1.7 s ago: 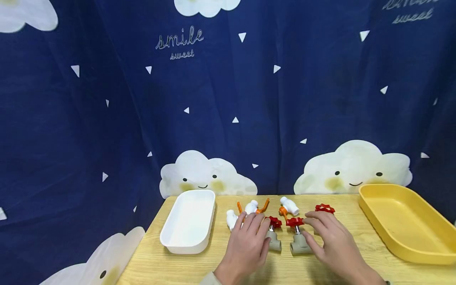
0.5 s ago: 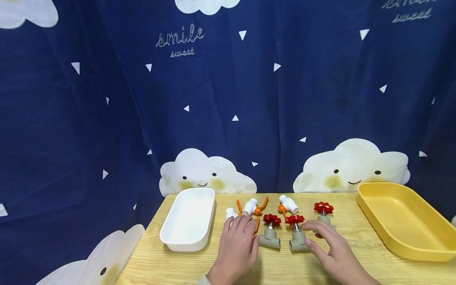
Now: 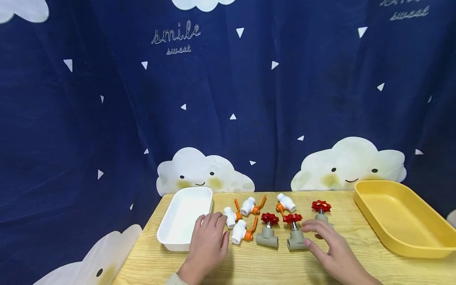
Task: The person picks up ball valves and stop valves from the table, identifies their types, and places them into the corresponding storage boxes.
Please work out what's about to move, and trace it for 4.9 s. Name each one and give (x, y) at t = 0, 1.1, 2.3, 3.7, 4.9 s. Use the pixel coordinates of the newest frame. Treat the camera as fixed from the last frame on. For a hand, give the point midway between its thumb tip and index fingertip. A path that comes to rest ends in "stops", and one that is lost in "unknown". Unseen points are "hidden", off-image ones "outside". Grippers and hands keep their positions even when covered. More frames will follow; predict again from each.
white plastic storage box: (185, 218) (185, 218) (187, 218) (188, 218) (202, 220)
left hand: (229, 224) (185, 208) (168, 212) (169, 217) (183, 220)
right hand: (303, 234) (303, 237) (301, 246) (301, 248) (305, 249)

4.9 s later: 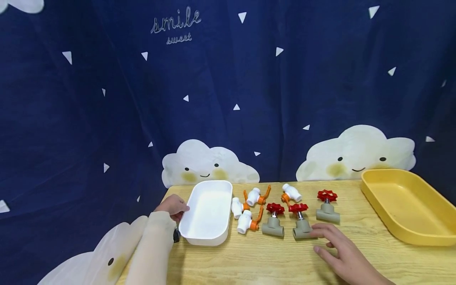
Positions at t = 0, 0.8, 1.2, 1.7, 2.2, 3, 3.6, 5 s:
white plastic storage box: (207, 212) (217, 213) (223, 215) (230, 218) (237, 220) (251, 221) stops
white ball valve with orange handle: (248, 222) (253, 223) (259, 224) (266, 228) (274, 230) (287, 231) stops
white ball valve with orange handle: (239, 207) (248, 205) (255, 205) (264, 207) (272, 207) (283, 209) stops
white ball valve with orange handle: (256, 198) (265, 195) (269, 194) (278, 193) (283, 193) (289, 192) stops
white ball valve with orange handle: (291, 193) (291, 193) (291, 193) (294, 193) (300, 193) (308, 191) stops
gray stop valve with red handwheel: (274, 222) (274, 222) (282, 224) (289, 225) (294, 223) (306, 220) (305, 215) (305, 215)
gray stop valve with red handwheel: (301, 223) (301, 223) (303, 224) (308, 223) (312, 220) (324, 218) stops
left hand: (189, 212) (197, 213) (202, 214) (210, 216) (217, 218) (229, 220) (230, 212) (230, 211)
right hand: (310, 239) (312, 241) (314, 240) (315, 240) (314, 240) (318, 239) (321, 237) (317, 238)

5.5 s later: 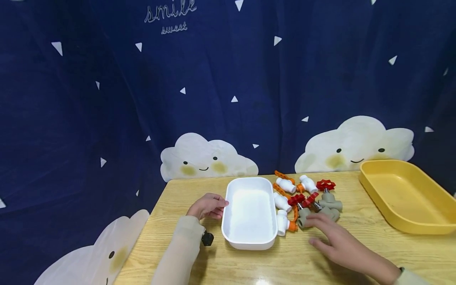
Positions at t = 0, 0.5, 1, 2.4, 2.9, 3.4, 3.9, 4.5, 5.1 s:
white ball valve with orange handle: (285, 223) (285, 223) (284, 224) (293, 228) (292, 228) (291, 230) (292, 227) (292, 226) (293, 219)
gray stop valve with red handwheel: (304, 213) (304, 213) (304, 213) (313, 203) (329, 232) stops
gray stop valve with red handwheel: (323, 210) (323, 210) (323, 210) (338, 210) stops
right hand: (306, 232) (295, 229) (290, 224) (296, 223) (293, 226) (291, 230) (291, 228) (292, 228) (292, 220)

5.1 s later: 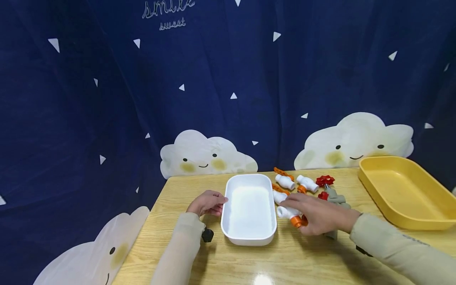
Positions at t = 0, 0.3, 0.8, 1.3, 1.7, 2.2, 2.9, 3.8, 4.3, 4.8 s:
white ball valve with orange handle: (291, 215) (294, 212) (291, 208) (284, 201) (276, 195) (264, 192) (249, 186) (246, 185) (243, 188) (241, 190)
right hand: (291, 216) (293, 213) (291, 208) (283, 203) (276, 197) (264, 193) (250, 188) (246, 185) (244, 189) (243, 191)

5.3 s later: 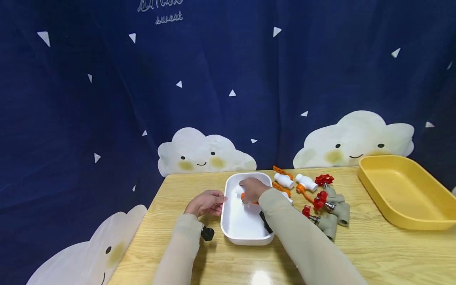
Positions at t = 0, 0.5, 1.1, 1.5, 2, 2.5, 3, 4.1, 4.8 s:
right hand: (244, 193) (243, 194) (243, 193) (243, 194) (234, 188) (231, 185) (242, 188) (285, 203) (288, 200)

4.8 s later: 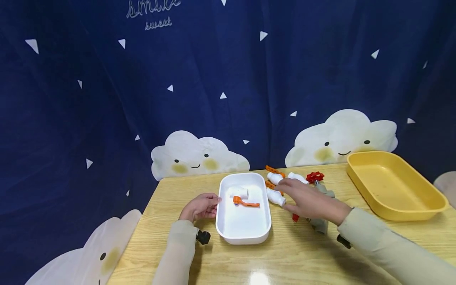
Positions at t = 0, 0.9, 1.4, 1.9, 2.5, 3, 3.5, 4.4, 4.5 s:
white ball valve with orange handle: (276, 196) (276, 196) (276, 196) (274, 194) (274, 192) (276, 190) (285, 184) (290, 184) (290, 184)
right hand: (280, 197) (275, 186) (274, 192) (274, 195) (275, 197) (279, 195) (285, 186) (289, 182) (289, 181)

